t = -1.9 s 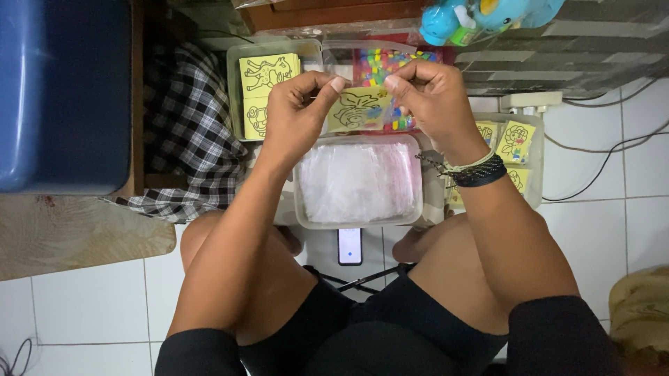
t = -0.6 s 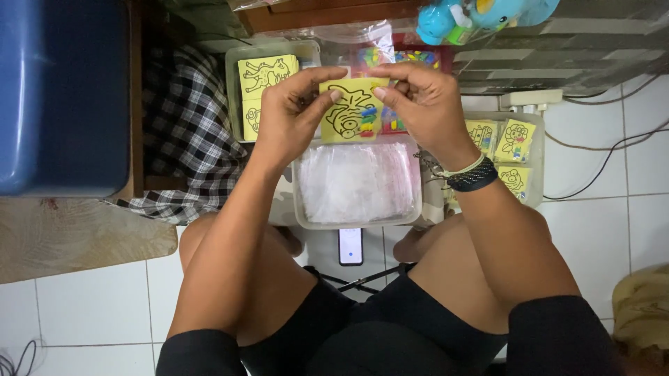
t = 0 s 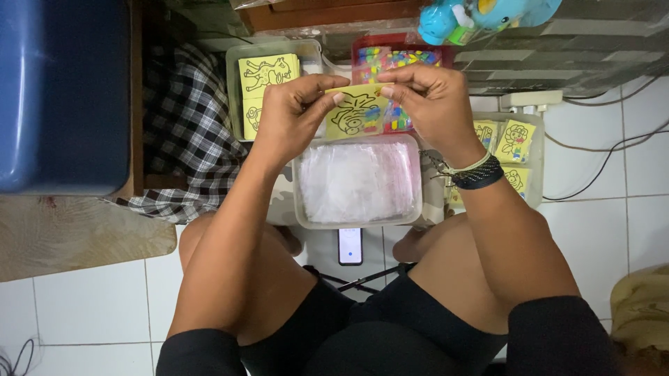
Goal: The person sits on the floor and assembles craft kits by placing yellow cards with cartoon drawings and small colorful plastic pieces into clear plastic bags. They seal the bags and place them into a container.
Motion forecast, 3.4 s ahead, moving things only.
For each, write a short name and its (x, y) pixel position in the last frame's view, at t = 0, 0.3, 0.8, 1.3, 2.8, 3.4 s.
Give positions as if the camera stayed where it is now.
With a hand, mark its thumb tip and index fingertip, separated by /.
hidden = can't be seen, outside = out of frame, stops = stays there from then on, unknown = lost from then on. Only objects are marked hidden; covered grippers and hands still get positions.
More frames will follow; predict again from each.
bagged yellow fish card kit: (355, 111) (354, 117) (353, 115) (353, 113) (355, 106) (349, 98)
left hand: (342, 96)/(346, 83) (341, 94)/(347, 76) (341, 96)/(344, 86) (340, 94)/(333, 100) (336, 91)/(332, 74) (326, 84)/(316, 91)
right hand: (381, 88)/(378, 79) (379, 89)/(377, 75) (379, 89)/(378, 85) (379, 89)/(384, 95) (382, 84)/(390, 87) (375, 86)/(383, 87)

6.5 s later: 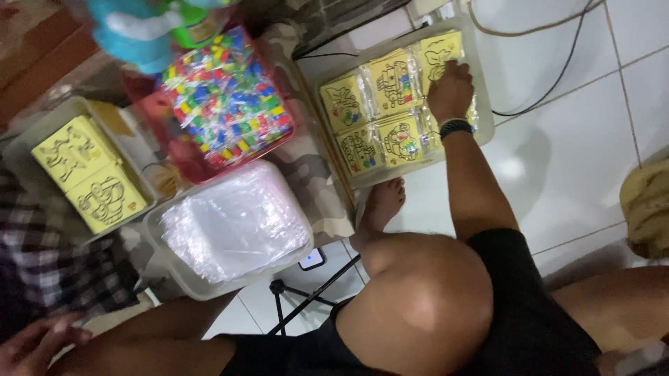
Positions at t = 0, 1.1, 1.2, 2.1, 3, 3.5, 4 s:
bagged yellow fish card kit: (441, 57) (434, 72) stops
clear plastic bag: hidden (236, 227) (234, 229) (55, 254) (33, 248) (32, 250) outside
right hand: (435, 82)/(449, 62) (227, 260)/(218, 233) (227, 258)/(222, 233) (47, 235)/(45, 228) (24, 251)/(28, 240) outside/(8, 232) (10, 219)/(41, 241)

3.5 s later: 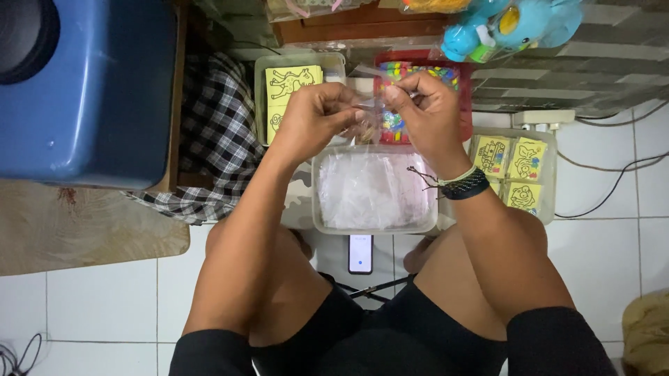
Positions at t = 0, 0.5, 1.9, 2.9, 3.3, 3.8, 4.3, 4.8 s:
clear plastic bag: (371, 110) (371, 92) (272, 46) (243, 56) (249, 52) (250, 48) (284, 50) (392, 107)
yellow deer drawing card: (293, 82) (293, 82) (293, 82) (296, 85) (296, 85) (298, 86) (391, 80) (478, 43)
left hand: (362, 116)/(362, 105) (370, 116)/(346, 68) (277, 69)/(278, 61) (247, 75)/(250, 68) (252, 76)/(255, 68) (258, 75)/(258, 61) (289, 75)/(286, 64) (386, 122)/(388, 123)
right hand: (389, 85)/(390, 91) (398, 85)/(399, 104) (314, 103)/(307, 111) (303, 106)/(299, 102) (300, 120)/(287, 98) (292, 106)/(295, 106) (399, 93)/(417, 53) (482, 62)/(535, 19)

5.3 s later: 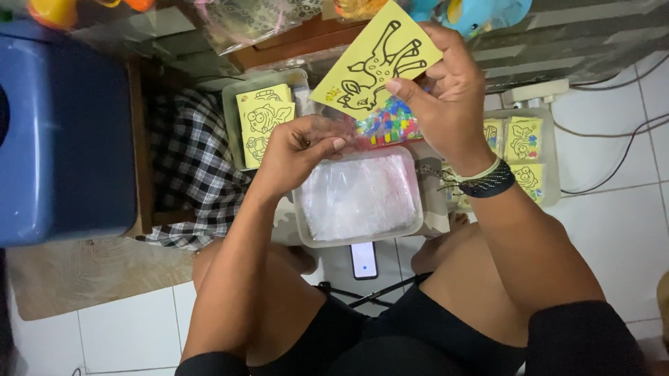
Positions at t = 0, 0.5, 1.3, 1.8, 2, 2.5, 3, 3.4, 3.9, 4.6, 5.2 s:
clear plastic bag: (345, 125) (334, 136) (341, 122) (346, 109) (345, 109) (338, 102) (300, 100) (292, 95) (312, 90) (341, 113) (346, 118)
yellow deer drawing card: (376, 63) (331, 100) (305, 144) (300, 136) (303, 137) (313, 126) (277, 123) (236, 125) (269, 118) (324, 129) (322, 139)
strip of colorful pieces: hidden hidden hidden hidden hidden hidden hidden hidden (402, 85) (364, 94) (357, 116)
left hand: (344, 143)/(349, 133) (339, 144)/(346, 136) (340, 138)/(344, 133) (340, 137)/(339, 125) (338, 136)/(339, 129) (326, 126)/(330, 113) (293, 119)/(297, 109) (286, 114)/(290, 106) (291, 117)/(289, 114) (325, 130)/(316, 133) (336, 143)/(337, 137)
right hand: (388, 79)/(411, 32) (379, 89)/(377, 55) (356, 114)/(350, 104) (358, 103)/(357, 101) (358, 102)/(355, 97) (361, 91)/(371, 97) (402, 121)/(402, 108) (413, 119)/(405, 119) (406, 64)/(403, 64) (382, 84)/(372, 81) (372, 94)/(373, 88)

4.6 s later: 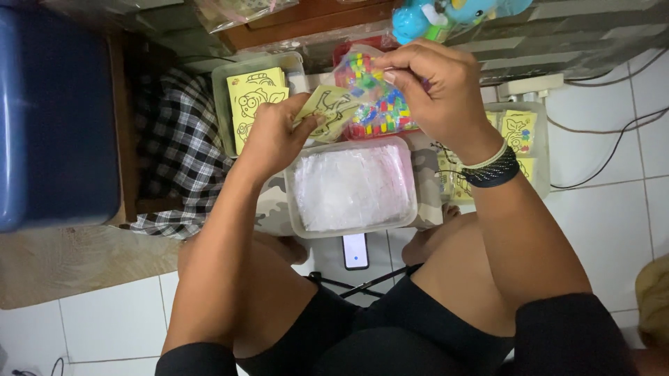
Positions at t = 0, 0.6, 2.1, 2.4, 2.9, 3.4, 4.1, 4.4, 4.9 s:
clear plastic bag: (340, 99) (346, 105) (354, 118) (328, 104) (276, 86) (254, 92) (261, 82) stops
yellow deer drawing card: (326, 114) (337, 123) (339, 128) (312, 115) (260, 95) (242, 101) (245, 92) stops
strip of colorful pieces: (366, 79) (357, 102) (349, 155) (325, 144) (278, 122) (258, 121) (264, 122) stops
left hand: (322, 117)/(313, 119) (334, 131)/(335, 124) (321, 156)/(304, 120) (298, 143)/(288, 117) (246, 125)/(225, 100) (228, 122)/(212, 98) (233, 122)/(216, 96) stops
right hand: (385, 70)/(375, 65) (373, 80)/(375, 74) (385, 97)/(386, 107) (402, 93)/(397, 100) (343, 130)/(327, 122) (343, 135)/(336, 122) (347, 138)/(334, 126) (334, 116)/(329, 108) (334, 119)/(339, 111)

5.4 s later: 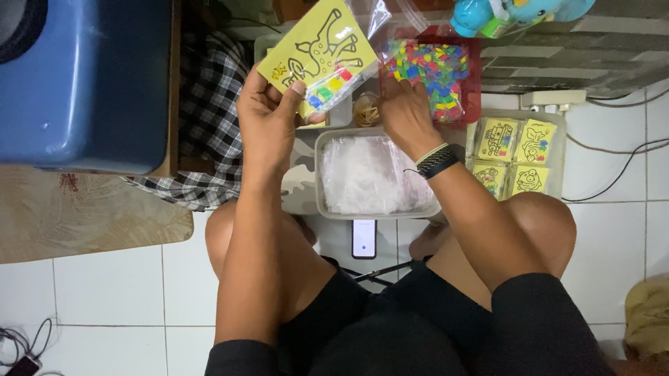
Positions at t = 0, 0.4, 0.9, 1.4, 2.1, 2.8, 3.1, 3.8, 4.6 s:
clear plastic bag: (337, 47) (335, 49) (334, 48) (337, 51) (389, 81) (415, 109) (408, 109) (409, 113) (398, 85)
yellow deer drawing card: (318, 55) (317, 58) (316, 56) (319, 59) (367, 87) (397, 112) (393, 112) (392, 117) (375, 92)
strip of colorful pieces: (329, 89) (329, 89) (329, 90) (332, 90) (371, 119) (396, 141) (392, 140) (390, 144) (382, 123)
small wooden stick: hidden hidden hidden (371, 106) (466, 68) (437, 104) (429, 107) (410, 118) hidden
left hand: (302, 85)/(288, 57) (301, 85)/(288, 57) (301, 87)/(286, 57) (304, 86)/(290, 59) (344, 108)/(338, 78) (371, 128)/(371, 105) (372, 123)/(371, 106) (388, 121)/(378, 104) (371, 105)/(354, 90)
right hand: (381, 101)/(386, 104) (378, 101)/(378, 73) (395, 107)/(384, 95) (395, 112)/(380, 105) (492, 75)/(488, 73) (456, 98)/(454, 100) (448, 98)/(450, 99) (423, 107)/(425, 114) (436, 97)/(441, 73)

